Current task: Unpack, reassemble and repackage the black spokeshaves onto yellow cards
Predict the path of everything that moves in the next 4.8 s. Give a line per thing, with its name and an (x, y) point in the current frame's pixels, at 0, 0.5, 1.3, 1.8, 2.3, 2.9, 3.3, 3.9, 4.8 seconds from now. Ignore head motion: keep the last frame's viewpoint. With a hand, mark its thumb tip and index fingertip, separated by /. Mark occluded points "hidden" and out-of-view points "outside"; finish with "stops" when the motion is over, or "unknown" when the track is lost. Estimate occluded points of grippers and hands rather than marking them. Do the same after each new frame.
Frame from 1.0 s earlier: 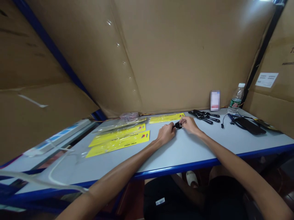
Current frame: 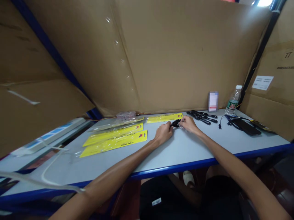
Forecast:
black smartwatch with strap: (176, 123) (175, 125) (172, 123) stops
black smartwatch with strap: hidden hidden hidden hidden (200, 117) (200, 117) (197, 115) (178, 129) (176, 128)
left hand: (174, 129)/(171, 127) (175, 130)/(172, 127) (172, 128)/(169, 126) (169, 126)/(167, 123) (167, 125)/(166, 122) (168, 125)/(167, 122) (166, 121)/(168, 118) (173, 132)/(172, 129) (174, 131)/(171, 132)
right hand: (177, 122)/(179, 120) (176, 123)/(178, 121) (178, 126)/(179, 125) (186, 122)/(187, 120) (202, 116)/(204, 114) (201, 120)/(203, 118) (198, 118)/(200, 116) (184, 130)/(185, 130) (177, 131)/(183, 135)

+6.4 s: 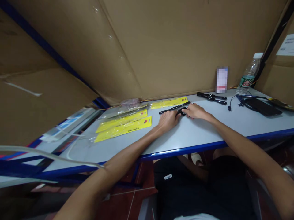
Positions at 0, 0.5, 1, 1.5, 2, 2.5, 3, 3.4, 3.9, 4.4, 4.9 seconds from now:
right hand: (183, 110)/(188, 117) (188, 112)/(184, 111) (182, 110)/(187, 111) (188, 106)/(183, 106) (189, 109)/(183, 110) (187, 111)/(182, 113) (188, 111)/(183, 115) (189, 109)/(185, 112) (187, 112)/(182, 113) stops

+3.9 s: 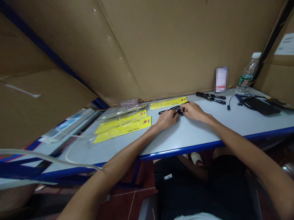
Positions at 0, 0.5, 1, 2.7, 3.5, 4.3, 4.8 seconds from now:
right hand: (187, 112)/(181, 113) (187, 110)/(183, 111) (186, 113)/(182, 112) (182, 109)/(182, 109) (182, 110)/(181, 110) (192, 203)/(191, 210) (192, 207)/(186, 215)

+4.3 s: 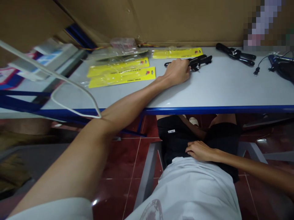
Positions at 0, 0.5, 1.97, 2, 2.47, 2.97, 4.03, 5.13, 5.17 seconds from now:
right hand: (190, 151)/(187, 155) (189, 154)/(183, 157) (186, 148)/(186, 151) (186, 147)/(186, 150) (196, 146)/(192, 151) (210, 140)/(215, 154) (267, 110)/(264, 114) (193, 66)/(196, 67) (193, 65)/(196, 66)

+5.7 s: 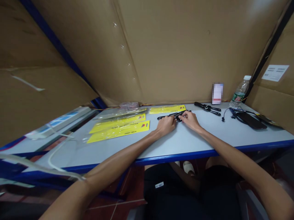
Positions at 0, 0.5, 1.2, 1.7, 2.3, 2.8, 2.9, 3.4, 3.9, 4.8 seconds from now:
black smartwatch with strap: (178, 117) (179, 117) (178, 114) (177, 115) (172, 106) (169, 108) (170, 110) stops
black smartwatch with strap: hidden hidden (207, 108) (207, 108) (207, 108) (207, 108) (207, 108) (207, 107) (207, 108) (199, 105)
small gray square cover: hidden hidden hidden hidden (179, 110) (191, 115) (188, 116) (190, 118) stops
left hand: (177, 122)/(173, 121) (175, 122)/(172, 120) (176, 119)/(173, 118) (178, 118)/(175, 118) (174, 114)/(172, 112) (168, 113)/(165, 112) (168, 114)/(166, 113) stops
right hand: (181, 117)/(180, 117) (180, 118)/(182, 118) (164, 170)/(153, 168) unknown

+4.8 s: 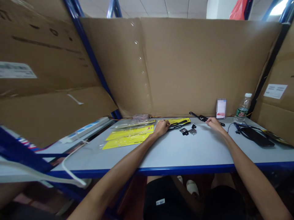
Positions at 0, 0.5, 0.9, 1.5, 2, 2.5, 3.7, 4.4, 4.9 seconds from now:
black smartwatch with strap: (203, 119) (194, 131) (191, 139) stops
right hand: (203, 122)/(204, 120) (197, 133)/(201, 134) (195, 140)/(198, 140) (195, 139)/(197, 138) (195, 139)/(196, 138) (195, 138)/(196, 137) (192, 141)/(194, 144) (190, 142)/(192, 142) (190, 140)/(193, 142)

